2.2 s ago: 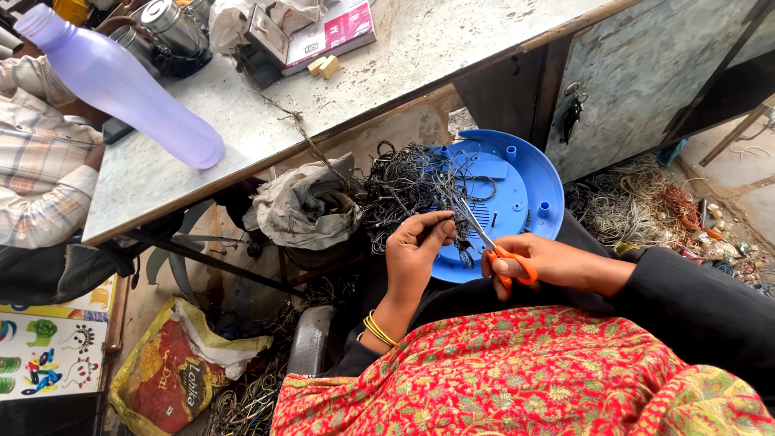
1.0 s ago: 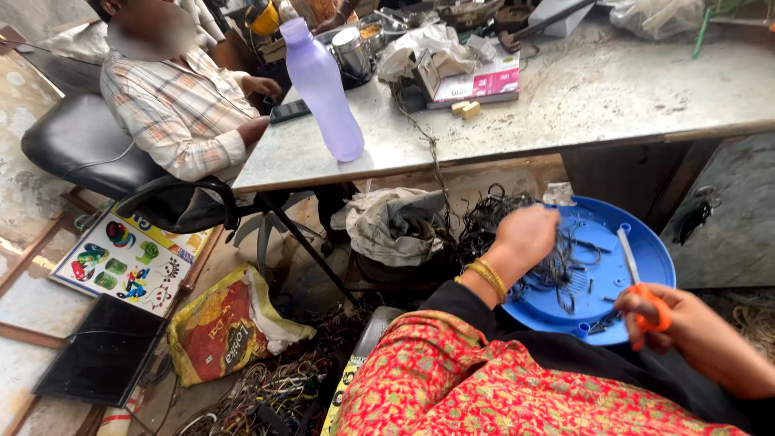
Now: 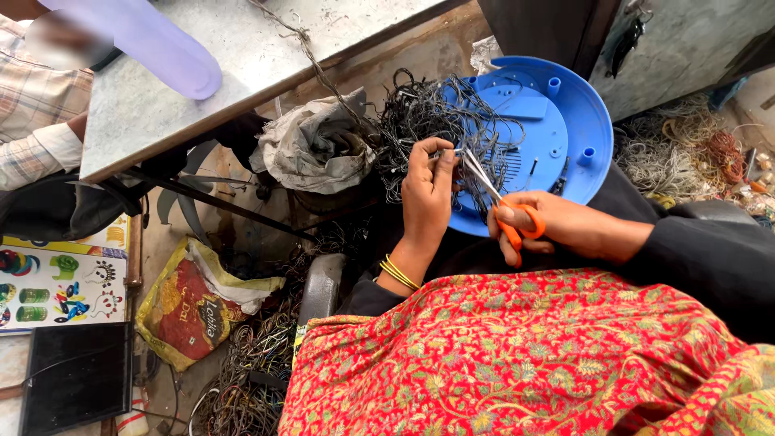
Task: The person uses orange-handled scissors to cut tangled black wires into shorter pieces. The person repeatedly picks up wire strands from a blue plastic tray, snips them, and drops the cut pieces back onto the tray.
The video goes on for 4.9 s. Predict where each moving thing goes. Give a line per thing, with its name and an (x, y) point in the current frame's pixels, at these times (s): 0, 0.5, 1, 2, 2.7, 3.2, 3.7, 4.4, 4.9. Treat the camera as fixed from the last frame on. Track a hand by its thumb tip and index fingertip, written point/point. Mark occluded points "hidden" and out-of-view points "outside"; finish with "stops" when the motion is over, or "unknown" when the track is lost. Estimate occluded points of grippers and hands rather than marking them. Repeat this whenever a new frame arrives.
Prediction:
orange-handled scissors: (503, 205) (499, 191) (512, 192) (502, 196) (517, 192) (516, 202) (514, 205) (502, 197) (495, 197)
left hand: (451, 152)/(450, 147) (467, 165)/(465, 156) (418, 153)/(416, 147) (444, 151)/(439, 140) (480, 167)/(481, 161) (403, 151)/(402, 130) (423, 120)/(410, 113) (434, 133)/(433, 127) (443, 161)/(442, 148)
right hand: (498, 205)/(495, 233) (504, 185)/(488, 225) (505, 193)/(502, 220) (507, 198)/(495, 229) (537, 204)/(502, 227) (519, 218)/(514, 235) (516, 222)/(511, 237) (507, 203)/(502, 230) (499, 200)/(492, 230)

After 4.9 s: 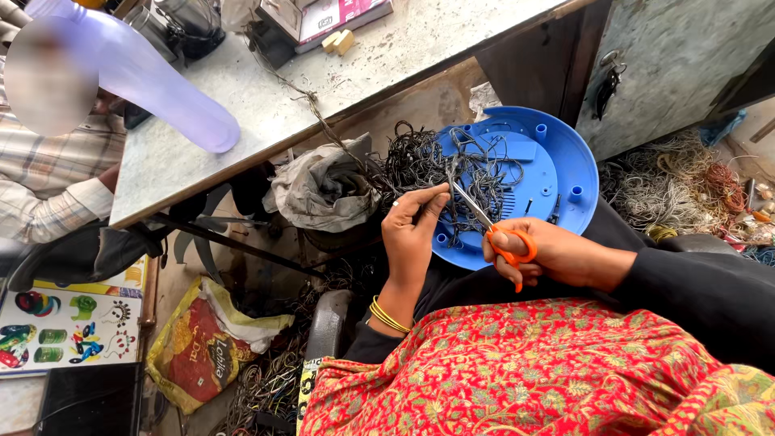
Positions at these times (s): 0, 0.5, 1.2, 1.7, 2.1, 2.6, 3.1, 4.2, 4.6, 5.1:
orange-handled scissors: (493, 229) (490, 241) (481, 232) (527, 204) (524, 215) (511, 225) (504, 222) (622, 143) (567, 175) (547, 189)
tangled bundle of black wires: (442, 172) (446, 175) (445, 173) (446, 177) (464, 188) (467, 169) (454, 171) (445, 184) (468, 193) (458, 198)
left hand: (444, 196)/(443, 185) (430, 196)/(429, 186) (443, 206)/(447, 198) (385, 164)/(394, 155) (468, 155)/(461, 143) (460, 175)/(457, 180) (459, 192)/(461, 195) (560, 192)/(575, 179) (472, 151)/(475, 145) (478, 192)/(472, 186)
right hand: (496, 232)/(491, 259) (492, 246)/(491, 272) (487, 229)/(478, 262) (529, 216)/(523, 237) (526, 226)/(519, 247) (522, 224)/(503, 259) (515, 223)/(500, 257) (648, 155)/(589, 184) (574, 184)/(549, 206) (540, 206)/(533, 217)

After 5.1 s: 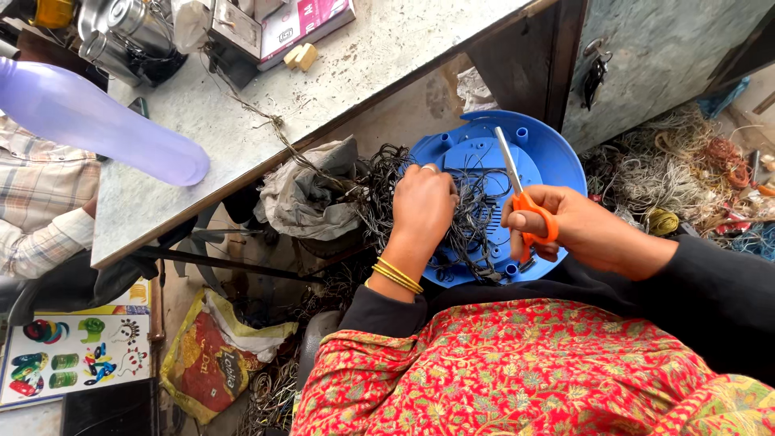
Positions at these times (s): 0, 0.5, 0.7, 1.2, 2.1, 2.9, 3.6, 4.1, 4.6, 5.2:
orange-handled scissors: (521, 197) (510, 183) (491, 168) (524, 299) (491, 196) (468, 229) (464, 241) (466, 248) (471, 251) (473, 251)
tangled bundle of black wires: (436, 208) (438, 220) (435, 212) (427, 206) (423, 212) (415, 200) (420, 208) (425, 203) (421, 200) (406, 201)
left hand: (456, 199)/(450, 194) (451, 198)/(452, 183) (449, 189)/(452, 172) (452, 191)/(448, 189) (440, 200)/(435, 187) (431, 212)/(429, 205) (418, 196)/(418, 189) (416, 188)/(408, 186) (412, 208)/(412, 202) (432, 236)/(437, 244)
right hand: (514, 217)/(510, 226) (496, 201)/(490, 206) (477, 176)/(473, 179) (535, 346)/(538, 361) (474, 209)/(475, 214) (459, 251)/(463, 255) (458, 269)/(467, 266) (462, 275)/(470, 272) (469, 280)/(467, 274) (488, 281)/(474, 280)

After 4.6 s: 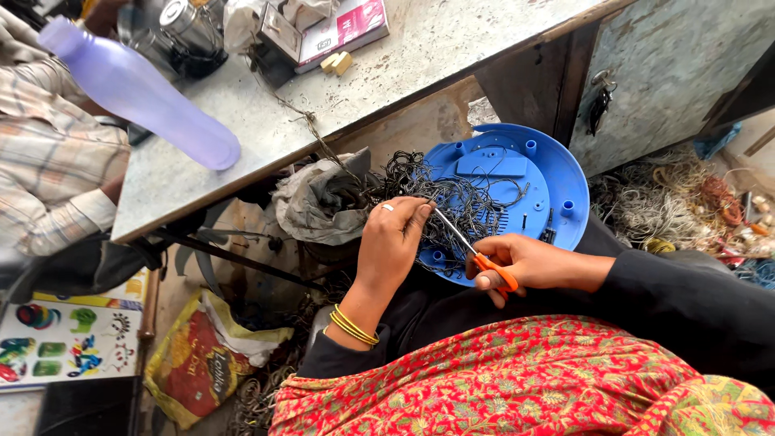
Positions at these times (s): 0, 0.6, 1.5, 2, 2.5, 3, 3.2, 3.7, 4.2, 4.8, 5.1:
orange-handled scissors: (478, 257) (482, 254) (485, 261) (481, 266) (477, 269) (485, 264) (489, 257) (491, 239) (542, 189) (561, 159) (586, 145)
tangled bundle of black wires: (436, 203) (422, 203) (436, 208) (433, 210) (432, 212) (432, 210) (433, 210) (427, 211) (437, 221) stops
left hand: (428, 208)/(428, 204) (446, 235)/(448, 245) (418, 216)/(423, 214) (436, 245)/(428, 235) (421, 221)/(420, 214) (429, 218)/(428, 210) (441, 229)/(443, 221) (436, 227)/(439, 220) (366, 192)/(374, 186) (377, 209)/(379, 222) (381, 192)/(385, 201)
right hand: (476, 282)/(473, 280) (497, 280)/(480, 284) (486, 279)/(486, 288) (477, 282)/(481, 292) (477, 288)/(479, 296) (510, 259)/(478, 304) (517, 249)/(479, 299) (497, 244)/(492, 274) (563, 190)/(527, 222) (568, 152)/(536, 180) (598, 135)/(560, 163)

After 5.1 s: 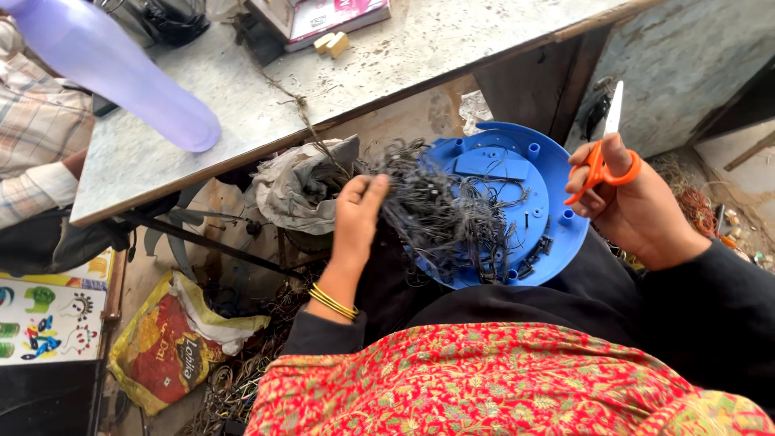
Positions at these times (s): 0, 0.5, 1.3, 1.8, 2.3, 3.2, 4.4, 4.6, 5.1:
orange-handled scissors: (607, 145) (622, 143) (591, 161) (591, 167) (562, 253) (544, 245) (548, 257) (532, 270) (531, 270)
tangled bundle of black wires: (442, 216) (462, 211) (476, 220) (432, 199) (435, 195) (438, 196) (463, 190) (451, 194) (451, 192)
left hand: (385, 180)/(388, 189) (420, 184)/(394, 171) (486, 161)/(495, 149) (521, 223)/(514, 206) (504, 203)/(502, 198) (509, 218)/(508, 212) (483, 201)/(481, 193) (473, 220)/(471, 213) (490, 238)/(490, 230)
right hand: (623, 135)/(577, 162) (641, 133)/(591, 157) (574, 162)/(564, 162) (575, 170)/(558, 175) (585, 240)/(545, 289) (550, 233)/(530, 273) (566, 264)/(532, 296) (538, 281)/(517, 306) (537, 290)/(513, 300)

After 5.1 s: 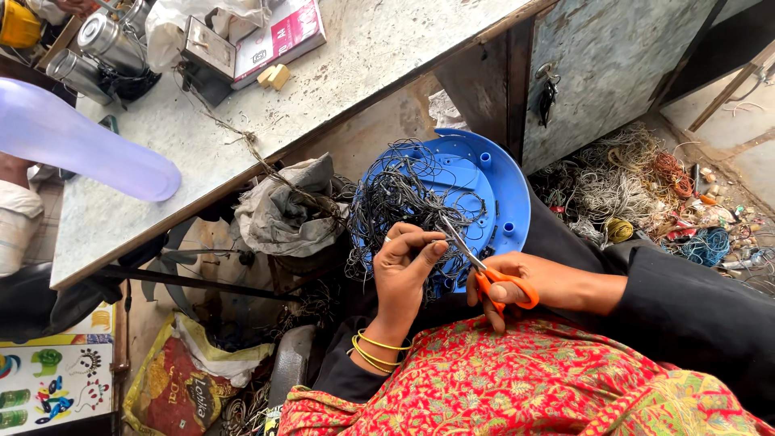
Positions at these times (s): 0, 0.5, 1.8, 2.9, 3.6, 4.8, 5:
orange-handled scissors: (486, 271) (482, 265) (500, 243) (478, 272) (499, 248) (428, 265) (430, 259)
tangled bundle of black wires: (402, 206) (405, 209) (413, 224) (411, 217) (407, 226) (410, 208) (407, 209)
left hand: (443, 245)/(443, 238) (447, 249)/(445, 240) (374, 194)/(366, 177) (438, 251)/(437, 248) (436, 211)/(430, 177) (381, 232)/(385, 223) (387, 236)/(392, 228)
right hand: (489, 293)/(477, 303) (496, 277)/(472, 302) (499, 258)/(493, 274) (482, 301)/(482, 303) (493, 272)/(493, 279) (430, 260)/(429, 301) (434, 252)/(431, 297)

